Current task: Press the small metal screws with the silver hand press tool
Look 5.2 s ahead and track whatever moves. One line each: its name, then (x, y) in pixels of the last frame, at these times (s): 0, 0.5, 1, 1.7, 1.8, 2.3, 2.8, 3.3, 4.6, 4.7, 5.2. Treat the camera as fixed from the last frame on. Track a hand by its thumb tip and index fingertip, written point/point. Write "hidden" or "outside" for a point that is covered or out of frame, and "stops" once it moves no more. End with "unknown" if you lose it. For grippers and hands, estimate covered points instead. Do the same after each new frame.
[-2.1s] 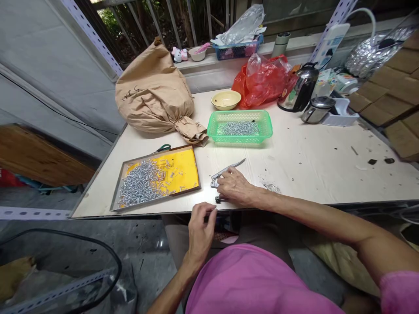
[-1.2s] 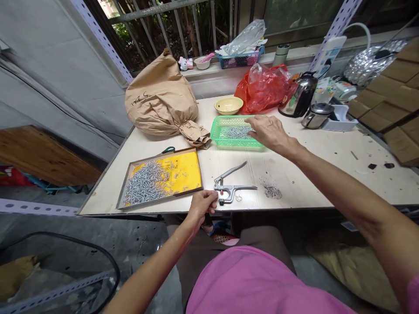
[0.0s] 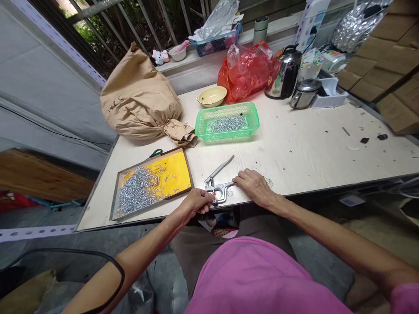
silver hand press tool: (221, 185) (222, 186) (220, 185) (222, 187) (222, 187) (231, 187) (228, 181) (215, 188) (215, 191) (217, 189) (221, 187)
small metal screw: hidden hidden hidden hidden hidden hidden hidden hidden hidden (197, 184) (212, 196)
left hand: (220, 196)/(212, 203) (220, 197)/(212, 205) (221, 198)/(212, 205) (221, 197)/(213, 204) (220, 197)/(213, 205) (228, 192)/(229, 176) (228, 185)/(226, 182) (247, 203)/(245, 188) (186, 183)/(188, 185) (194, 184)/(196, 187) (213, 193)/(210, 201)
right hand: (238, 183)/(235, 184) (225, 164)/(223, 163) (222, 163)/(225, 165) (229, 175)/(231, 171) (231, 184)/(232, 173) (236, 192)/(231, 178) (232, 183)/(234, 183) (231, 168)/(232, 169) (223, 178)/(223, 174) (229, 191)/(230, 189) (236, 188)/(237, 190)

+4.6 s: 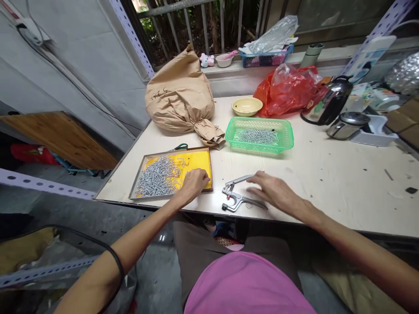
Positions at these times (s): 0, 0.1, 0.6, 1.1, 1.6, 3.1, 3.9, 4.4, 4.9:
silver hand press tool: (236, 196) (236, 195) (239, 194) (239, 196) (238, 196) (250, 190) (242, 183) (240, 201) (238, 197)
small metal screw: hidden (220, 185) (232, 200) (233, 203) (233, 204) hidden hidden hidden hidden
left hand: (209, 181)/(209, 184) (218, 184)/(218, 187) (234, 198)/(229, 205) (236, 204)/(229, 209) (233, 204)/(229, 210) (254, 200)/(257, 190) (230, 214)/(235, 208) (194, 176)/(198, 178) (214, 187)/(214, 188)
right hand: (250, 186)/(248, 182) (252, 201)/(251, 199) (258, 199)/(257, 202) (256, 199)/(254, 183) (255, 205)/(252, 176) (257, 194)/(258, 187) (227, 207)/(227, 210) (247, 134)/(245, 125) (253, 203)/(253, 204)

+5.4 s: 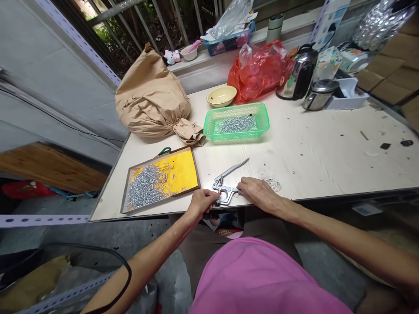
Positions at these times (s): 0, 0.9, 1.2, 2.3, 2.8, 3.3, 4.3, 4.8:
silver hand press tool: (228, 188) (227, 189) (234, 189) (223, 185) (218, 189) (211, 180) (219, 177) (225, 190)
left hand: (220, 194)/(218, 200) (219, 196)/(215, 205) (233, 195)/(234, 180) (249, 198)/(249, 184) (256, 226)/(256, 214) (179, 189)/(182, 189) (212, 210)/(214, 211) (215, 194)/(216, 194)
right hand: (240, 190)/(243, 193) (239, 191)/(236, 176) (244, 192)/(235, 174) (243, 171)/(240, 167) (222, 195)/(220, 196) (214, 195)/(213, 199) (211, 196)/(212, 198) (225, 137)/(220, 127)

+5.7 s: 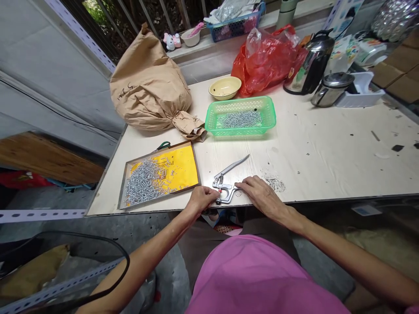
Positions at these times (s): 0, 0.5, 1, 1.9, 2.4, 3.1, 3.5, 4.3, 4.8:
silver hand press tool: (228, 186) (228, 188) (229, 186) (239, 182) (226, 189) (227, 175) (222, 197) stops
small metal screw: hidden hidden hidden hidden hidden hidden hidden (172, 172) (167, 179)
left hand: (222, 193)/(219, 200) (224, 196)/(217, 203) (221, 194)/(217, 200) (240, 186)/(238, 181) (260, 209)/(257, 191) (228, 229)/(230, 221) (163, 180)/(166, 180) (175, 174)/(176, 175) (167, 176)/(167, 179)
right hand: (246, 191)/(235, 186) (242, 194)/(234, 165) (241, 190)/(241, 176) (244, 185)/(244, 183) (245, 169)/(245, 169) (215, 200)/(218, 200) (212, 149)/(209, 147) (173, 169)/(174, 170) (166, 172)/(168, 176)

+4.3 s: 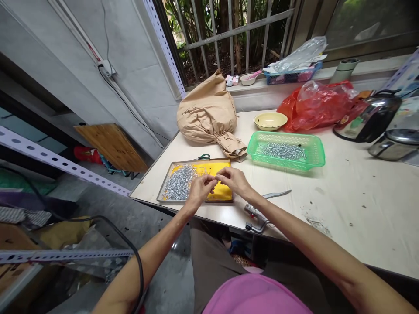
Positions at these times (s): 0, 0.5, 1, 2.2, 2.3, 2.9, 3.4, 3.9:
silver hand press tool: (260, 215) (260, 215) (260, 215) (265, 211) (265, 210) (265, 211) (274, 213) (278, 209)
small metal screw: (216, 178) (211, 182) (238, 208) (256, 217) (255, 217) (255, 217) hidden hidden
left hand: (218, 181)/(217, 182) (213, 180)/(210, 183) (240, 209)/(237, 209) (262, 221)/(250, 221) (262, 221)/(250, 221) (261, 218)/(249, 223) (272, 219)/(278, 203) (277, 215)/(275, 207)
right hand: (218, 176)/(219, 176) (212, 177)/(213, 180) (246, 194)/(242, 190) (278, 223)/(275, 200) (278, 224)/(275, 192) (277, 218)/(275, 202) (280, 220)/(275, 197) (284, 216)/(284, 211)

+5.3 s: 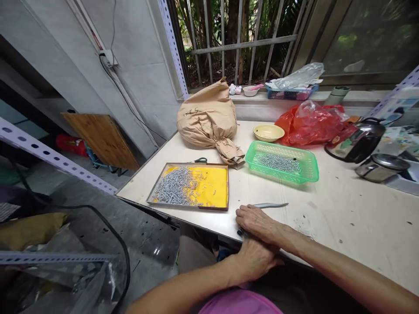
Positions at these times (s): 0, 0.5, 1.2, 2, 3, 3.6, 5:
silver hand press tool: (257, 208) (255, 223) (256, 221) (257, 218) (256, 222) (270, 222) (256, 211)
small metal screw: hidden hidden (241, 217) (247, 224) (248, 228) hidden hidden
left hand: (286, 269)/(284, 244) (215, 189)/(212, 192) (239, 214)/(237, 215) (252, 225)/(245, 228) (252, 226)/(242, 233) (269, 231)/(273, 213) (279, 252)/(286, 243)
right hand: (242, 227)/(242, 228) (277, 164)/(275, 158) (277, 235)/(269, 230) (279, 228)/(271, 224) (273, 231)/(270, 212) (277, 236)/(276, 216) (249, 227)/(247, 223)

